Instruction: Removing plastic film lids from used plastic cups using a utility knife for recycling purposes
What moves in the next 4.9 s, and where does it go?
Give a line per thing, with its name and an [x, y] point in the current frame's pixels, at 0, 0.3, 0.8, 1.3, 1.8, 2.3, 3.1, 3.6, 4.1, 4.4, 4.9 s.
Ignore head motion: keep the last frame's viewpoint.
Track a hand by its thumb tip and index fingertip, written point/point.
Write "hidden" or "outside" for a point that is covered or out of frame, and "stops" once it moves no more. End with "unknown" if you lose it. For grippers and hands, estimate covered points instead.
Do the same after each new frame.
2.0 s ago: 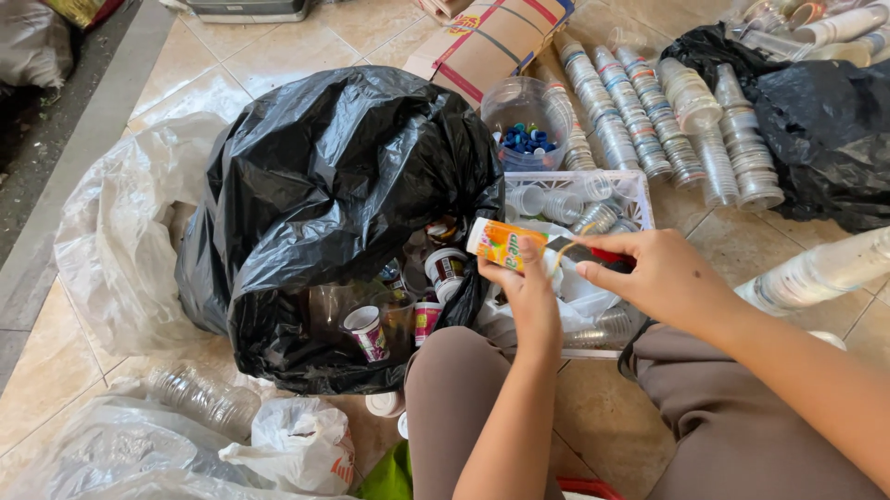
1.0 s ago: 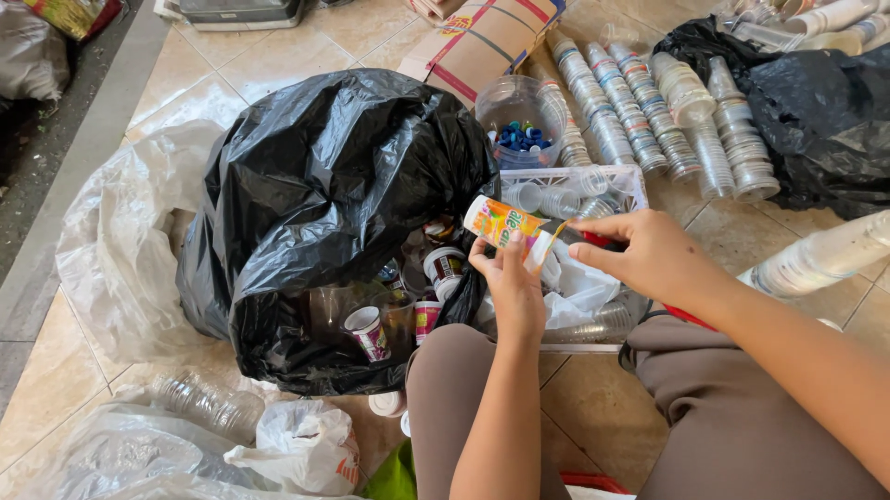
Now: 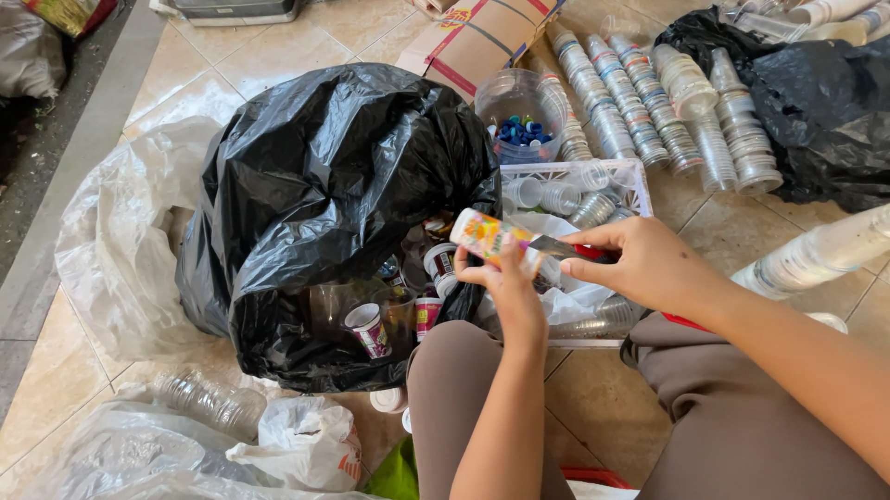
left hand: [503, 239]/[464, 250] [498, 232]/[458, 246] [501, 237]/[464, 227] [499, 230]/[467, 225] [502, 231]/[466, 229] [506, 229]/[457, 235] [518, 232]/[451, 247] [494, 236]/[453, 238] [498, 231]/[455, 234] [503, 231]/[460, 233] [499, 229]/[457, 225]
right hand: [569, 272]/[565, 245] [576, 264]/[570, 238] [582, 260]/[575, 238] [585, 255]/[577, 236] [581, 257]/[576, 236] [576, 262]/[573, 245] [576, 263]/[574, 240] [574, 261]/[568, 246] [581, 251]/[579, 238] stops

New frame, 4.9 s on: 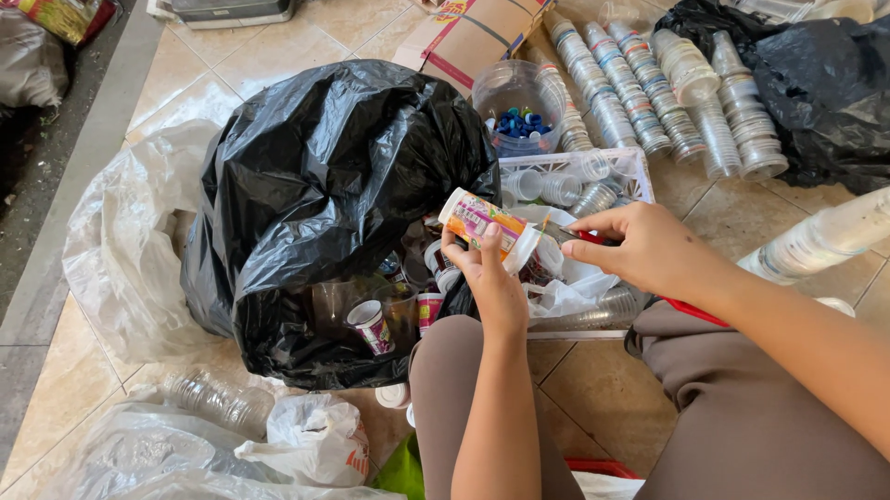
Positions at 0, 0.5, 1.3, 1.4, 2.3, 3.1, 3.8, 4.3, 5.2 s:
left hand: [492, 224]/[451, 221] [487, 226]/[451, 221] [493, 224]/[454, 228] [501, 230]/[465, 222] [503, 230]/[460, 237] [512, 233]/[467, 228] [511, 229]/[471, 218] [516, 228]/[486, 217] [487, 231]/[458, 230]

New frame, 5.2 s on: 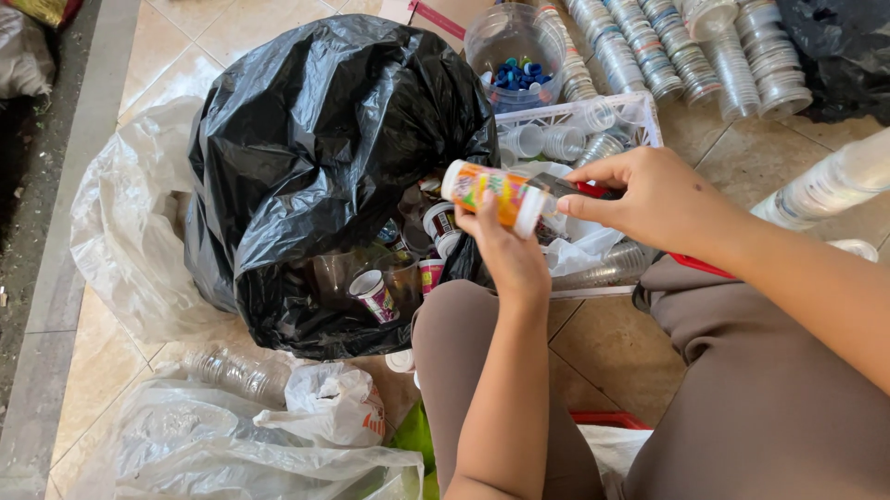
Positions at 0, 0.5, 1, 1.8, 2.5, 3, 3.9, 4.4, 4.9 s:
orange printed plastic cup: [492, 194] [495, 196] [495, 198] [486, 198] [501, 198] [507, 205] [504, 210] [419, 230] [285, 349]
red utility knife: [592, 192] [592, 187] [587, 186] [597, 213] [596, 193] [597, 192] [606, 234] [606, 224] [589, 213]
left hand: [481, 191]/[454, 192] [489, 186]/[456, 200] [485, 189]/[458, 206] [477, 192]/[449, 207] [492, 197]/[460, 211] [508, 200]/[466, 217] [468, 197]/[502, 187] [377, 234]/[402, 220] [250, 367]/[263, 343]
right hand: [569, 212]/[568, 189] [569, 208]/[569, 187] [565, 208]/[564, 191] [578, 186]/[562, 194] [557, 211]/[565, 200] [564, 194]/[596, 212] [550, 231]/[552, 239] [549, 215]/[561, 222] [544, 209]/[556, 212]

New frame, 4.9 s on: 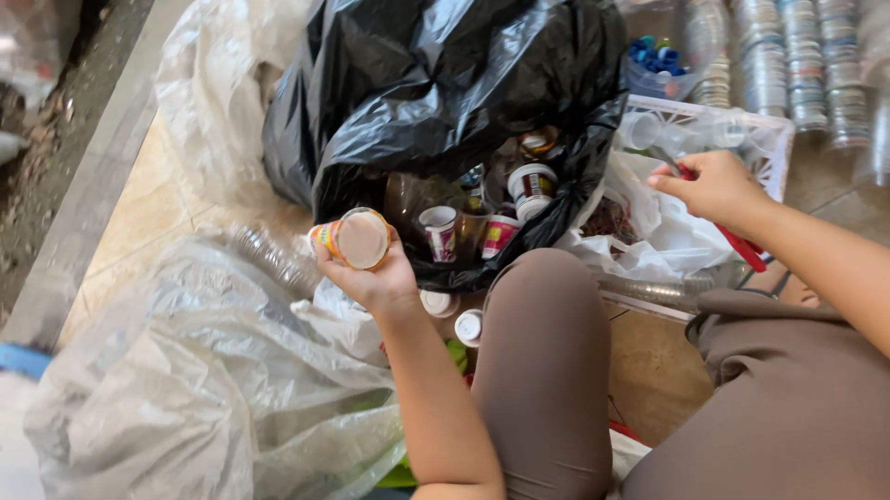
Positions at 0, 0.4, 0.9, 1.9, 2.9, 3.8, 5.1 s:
orange printed plastic cup: [352, 239] [424, 305] [465, 324] hidden [432, 332] stops
purple printed plastic cup: [439, 233] [439, 233] [439, 233] [453, 223] [661, 225] [663, 233] [596, 191]
red utility knife: [709, 206] [743, 214] [752, 209] [742, 241] [760, 236] [756, 235] [729, 277]
left hand: [321, 242]/[337, 225] [449, 308]/[418, 291] [483, 338]/[455, 292] [482, 232]/[423, 215] [699, 263]/[674, 177] [640, 191]/[686, 202] [609, 195]/[620, 184]
right hand: [660, 187]/[669, 194] [673, 175]/[685, 196] [680, 173]/[698, 184] [690, 192]/[667, 183] [710, 213]/[697, 205] [699, 213]/[679, 198] [689, 231]/[679, 242]

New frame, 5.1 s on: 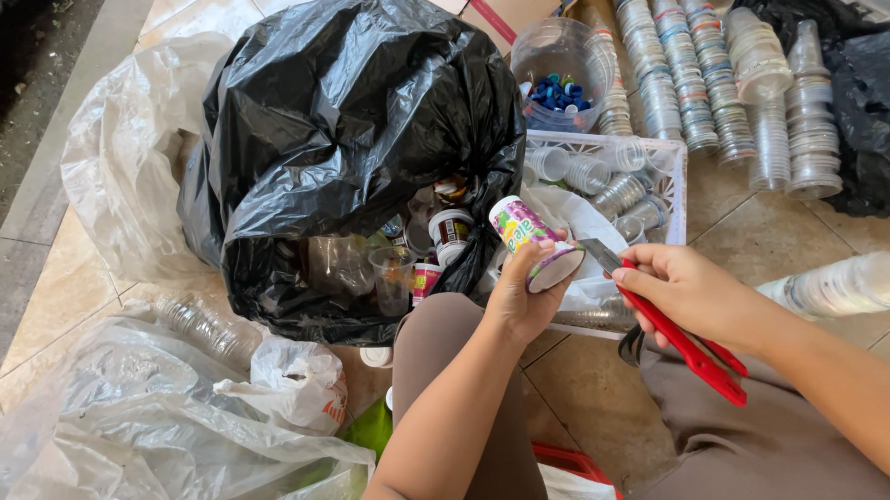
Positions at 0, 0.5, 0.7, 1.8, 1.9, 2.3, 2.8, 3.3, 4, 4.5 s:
purple printed plastic cup: [534, 240] [545, 240] [540, 239] [539, 237] [546, 238] [537, 243] [561, 240] [544, 232] stops
red utility knife: [665, 319] [679, 326] [676, 326] [676, 325] [673, 323] [678, 332] [686, 320] [687, 332] [688, 327] [682, 321]
left hand: [543, 248]/[554, 232] [559, 251]/[560, 227] [555, 247]/[559, 228] [555, 235]/[544, 229] [566, 240]/[552, 229] [550, 235]/[541, 229] [551, 244]/[564, 222] [544, 240]/[540, 225] [544, 238]/[525, 227] [550, 238]/[514, 224]
right hand: [622, 277]/[615, 287] [623, 266]/[617, 284] [621, 266]/[617, 286] [620, 274]/[626, 296] [619, 272]/[627, 297] [621, 283]/[632, 310] [632, 267]/[646, 295] [626, 275]/[628, 298] [625, 282]/[638, 302] [623, 279]/[623, 286]

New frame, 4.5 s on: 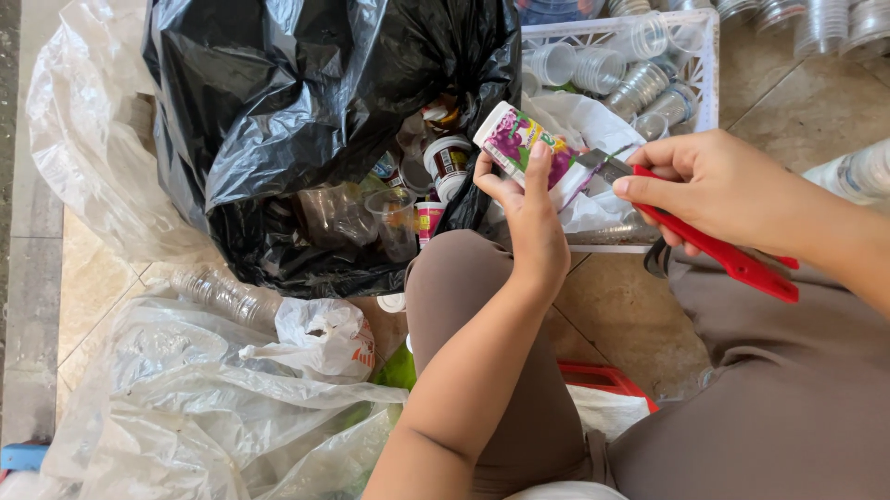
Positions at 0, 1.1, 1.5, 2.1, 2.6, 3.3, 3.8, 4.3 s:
purple printed plastic cup: [530, 153] [526, 157] [526, 159] [522, 164] [552, 159] [525, 172] [527, 166] [546, 172]
red utility knife: [698, 232] [687, 239] [685, 242] [674, 236] [698, 227] [709, 242] [698, 239] [665, 198]
left hand: [538, 155]/[498, 145] [524, 153]/[501, 147] [532, 154]/[501, 153] [525, 157]/[496, 161] [556, 171]/[545, 149] [551, 170]/[502, 148] [526, 157]/[502, 146] [541, 171]/[509, 150]
right hand: [627, 192]/[628, 199] [618, 189]/[621, 215] [614, 194]/[627, 218] [603, 207]/[616, 221] [626, 178]/[641, 210] [618, 199]/[637, 227] [618, 198]/[632, 222] [605, 198]/[613, 176]

